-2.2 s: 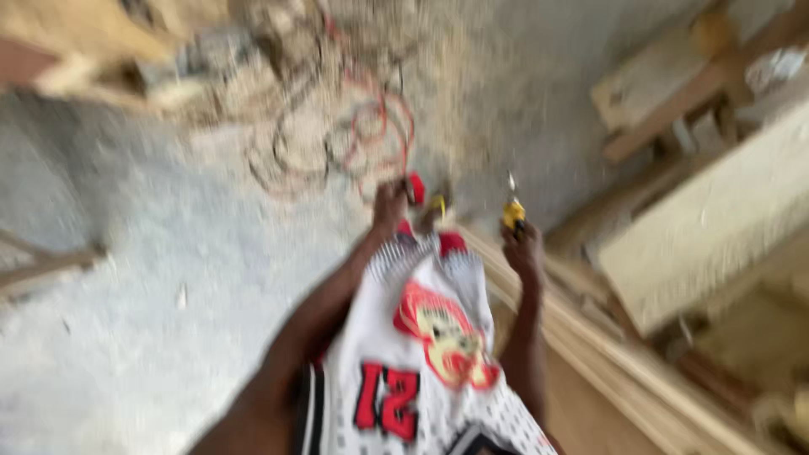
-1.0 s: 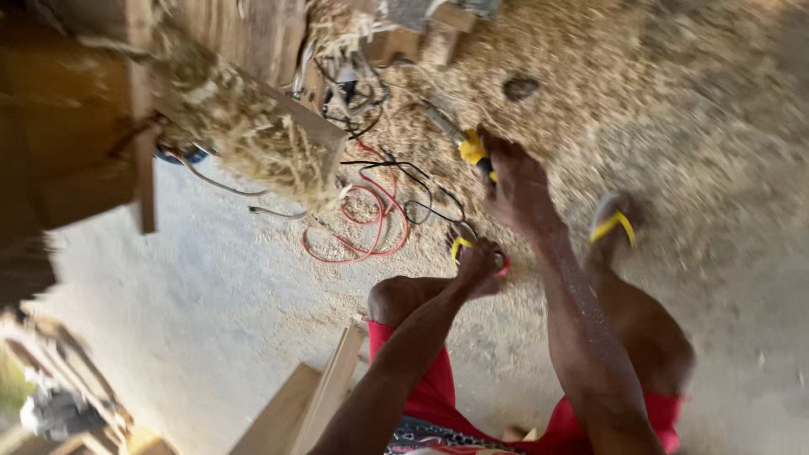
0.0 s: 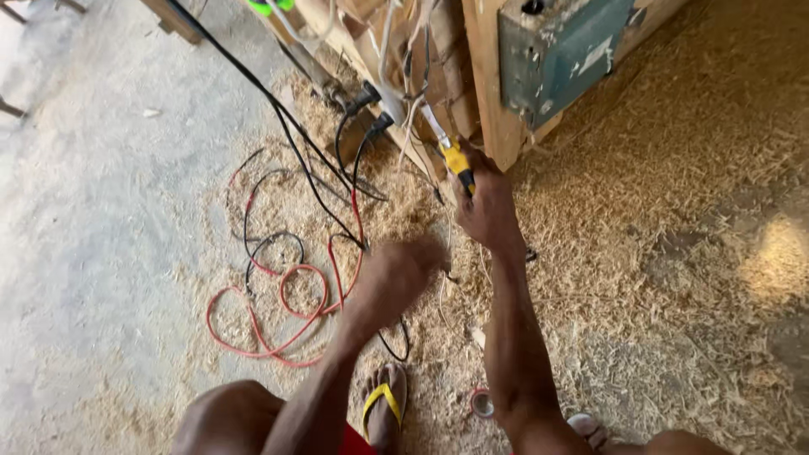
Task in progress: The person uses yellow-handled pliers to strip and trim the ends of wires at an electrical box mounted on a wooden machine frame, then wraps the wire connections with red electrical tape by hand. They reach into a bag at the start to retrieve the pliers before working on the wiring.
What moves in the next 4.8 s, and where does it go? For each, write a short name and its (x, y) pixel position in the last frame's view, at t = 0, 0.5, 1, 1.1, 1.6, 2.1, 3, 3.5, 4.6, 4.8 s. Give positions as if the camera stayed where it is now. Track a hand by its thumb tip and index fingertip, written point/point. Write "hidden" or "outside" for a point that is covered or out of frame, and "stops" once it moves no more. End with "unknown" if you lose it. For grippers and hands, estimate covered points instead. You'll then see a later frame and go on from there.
yellow-handled pliers: (454, 157) (443, 157) (451, 157) (452, 160) (448, 167) (490, 158) (476, 167) (458, 173) (443, 175) (442, 175)
white cable with spliced wire ends: (412, 101) (406, 98) (418, 101) (417, 102) (416, 108) (428, 112) (423, 115) (409, 118) stops
left hand: (431, 253)/(444, 260) (407, 136)/(401, 93) (399, 132)/(416, 102) (402, 134)/(418, 103) (397, 138)/(420, 120) (400, 129)/(428, 111) (409, 122)/(416, 115) (400, 120)/(408, 119) (393, 133)/(407, 128) (394, 132)/(408, 127)
right hand: (462, 177)/(461, 140) (449, 180)/(451, 141) (455, 183)/(461, 144) (457, 184)/(462, 144) (455, 191)/(459, 151) (505, 188)/(510, 134) (483, 201)/(492, 146) (465, 197)/(453, 183) (439, 196)/(428, 192) (437, 196)/(428, 196)

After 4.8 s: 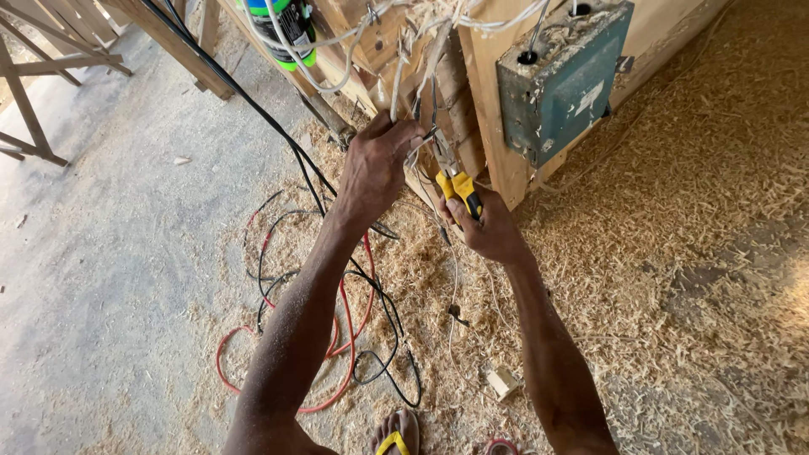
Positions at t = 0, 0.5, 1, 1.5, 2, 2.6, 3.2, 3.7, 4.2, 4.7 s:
yellow-handled pliers: (456, 183) (460, 180) (450, 198) (455, 197) (456, 194) (449, 193) (445, 199) (447, 188) (441, 196) (450, 196)
white cable with spliced wire ends: (422, 136) (423, 136) (419, 138) (424, 143) (423, 137) (417, 141) (413, 145) (409, 147) stops
left hand: (409, 140)/(422, 134) (409, 140)/(421, 134) (407, 141)/(418, 128) (421, 160)/(420, 138) (414, 144)/(419, 138) (399, 150)/(418, 136) (402, 147)/(409, 141) (396, 154)/(405, 145) (399, 157)/(406, 151) (404, 154)/(411, 151)
right hand: (452, 204)/(443, 205) (456, 197)/(456, 176) (446, 221)/(434, 218) (448, 219)/(440, 224) (456, 211)/(453, 192) (454, 215)/(453, 187) (447, 217)/(438, 208) (452, 208)/(447, 174) (438, 210)/(429, 205) (446, 215)/(436, 218)

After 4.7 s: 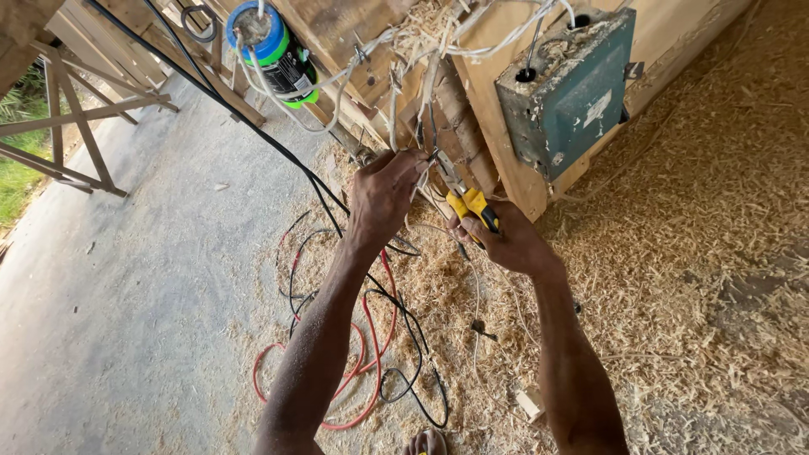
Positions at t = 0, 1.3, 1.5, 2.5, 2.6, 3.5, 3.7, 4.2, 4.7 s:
yellow-handled pliers: (466, 201) (464, 200) (464, 201) (463, 202) (463, 202) (467, 200) (467, 201) (483, 199) (496, 201)
white cable with spliced wire ends: (427, 159) (427, 158) (427, 159) (426, 159) (426, 159) (426, 160) (430, 156) (437, 159) (450, 160)
left hand: (418, 163)/(424, 159) (407, 163)/(423, 156) (404, 164)/(424, 157) (407, 162)/(424, 161) (407, 164)/(422, 163) (415, 168)/(425, 159) (420, 163)/(427, 159) (426, 158)/(434, 154) (430, 161)/(421, 140)
right hand: (463, 220)/(454, 224) (461, 222)/(448, 220) (461, 222)/(447, 218) (459, 221)/(459, 233) (460, 221)/(460, 232) (473, 222)/(472, 178) (466, 215)/(462, 210) (475, 215)/(477, 234) (456, 217)/(464, 216)

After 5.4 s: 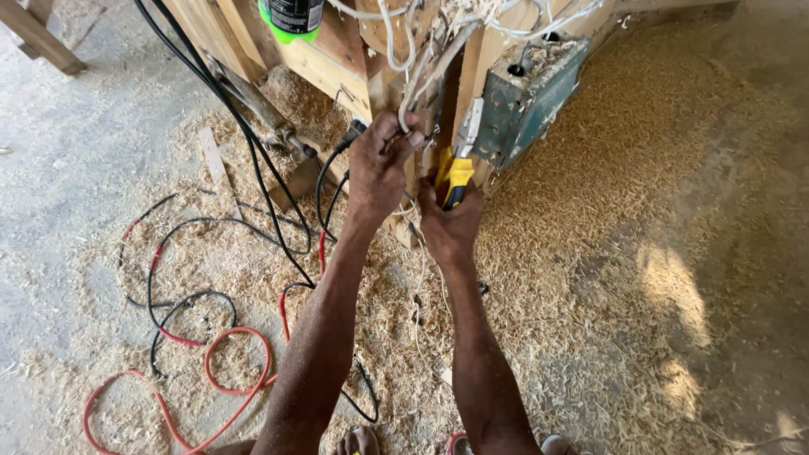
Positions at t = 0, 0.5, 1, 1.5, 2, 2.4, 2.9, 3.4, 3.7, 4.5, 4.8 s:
yellow-handled pliers: (458, 167) (457, 163) (459, 147) (439, 194) (434, 199) (430, 195) (419, 191) (421, 183) (429, 176) (416, 183) (406, 188)
white cable with spliced wire ends: (422, 136) (416, 141) (405, 139) (404, 139) (404, 137) (403, 136) (400, 137) (399, 140) (399, 143) (383, 141) (379, 138)
left hand: (420, 132)/(417, 130) (412, 144)/(412, 126) (402, 144)/(402, 128) (396, 142)/(398, 128) (401, 140)/(400, 125) (397, 140)/(398, 127) (396, 142)/(397, 130) (393, 142)/(394, 137) (390, 144)/(394, 139) (372, 142)/(372, 131) (370, 141)/(368, 124)
right hand: (422, 185)/(428, 184) (415, 178)/(423, 176) (412, 154)/(425, 155) (424, 206)/(420, 206) (420, 211)/(419, 221) (421, 209)/(419, 199) (419, 202)/(422, 186) (419, 193)/(437, 169) (435, 171)/(448, 160) (424, 189)/(442, 168) (413, 218)/(428, 175)

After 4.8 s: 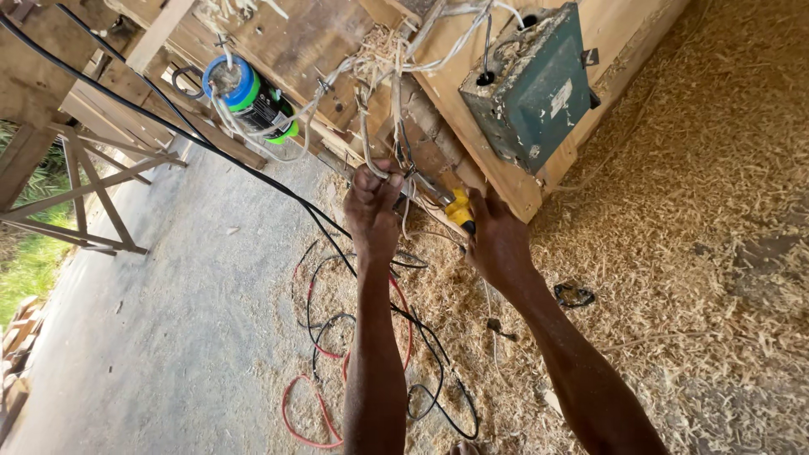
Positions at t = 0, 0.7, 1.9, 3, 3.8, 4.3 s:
yellow-handled pliers: (456, 207) (451, 218) (470, 193) (465, 222) (493, 206) (457, 215)
white cable with spliced wire ends: (403, 174) (401, 173) (412, 168) (422, 175) (426, 162) (419, 168)
left hand: (397, 179)/(389, 166) (398, 174)/(389, 164) (412, 170)/(406, 168) (421, 175)/(413, 167) (423, 169)/(415, 162) (417, 173)/(406, 163)
right hand: (473, 234)/(474, 190) (469, 253)/(467, 221) (485, 237)/(492, 203) (457, 237)/(461, 235) (488, 226)/(497, 221) (451, 231)/(458, 257)

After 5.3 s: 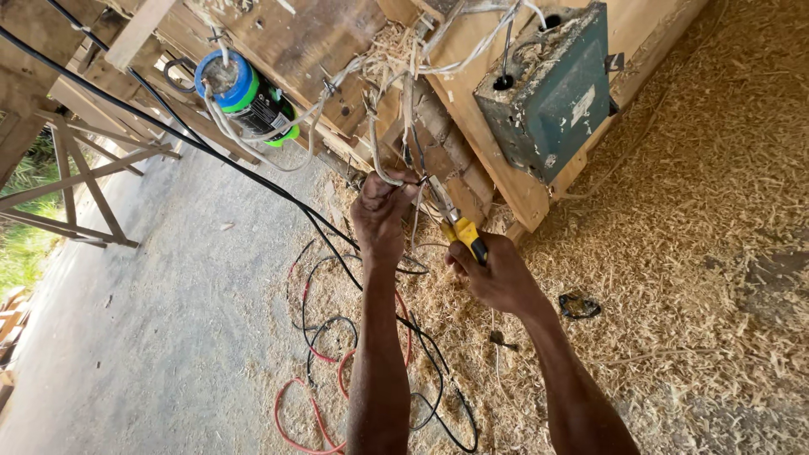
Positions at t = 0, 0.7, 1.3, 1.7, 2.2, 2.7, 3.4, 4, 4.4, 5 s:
yellow-handled pliers: (461, 229) (479, 209) (491, 204) (508, 193) (517, 189) (517, 190) (529, 190) (530, 194) (524, 191) (486, 212)
white cable with spliced wire ends: (417, 183) (420, 181) (431, 175) (439, 175) (443, 173) (445, 175) (447, 176) (451, 177) (444, 176) (436, 178)
left hand: (412, 187)/(404, 178) (417, 181)/(408, 171) (433, 179)/(423, 176) (439, 178)/(429, 175) (445, 178)/(437, 173) (449, 178)/(441, 172) (451, 178)/(445, 173) (457, 182)/(447, 174) (447, 181)/(438, 166) (432, 184)/(411, 154)
right hand: (454, 247)/(451, 260) (474, 235)/(487, 233) (485, 224)/(490, 231) (508, 220)/(504, 179) (514, 217)/(517, 188) (521, 218)/(521, 185) (536, 218)/(535, 205) (534, 217)/(525, 199) (518, 216)/(520, 200) (473, 226)/(479, 218)

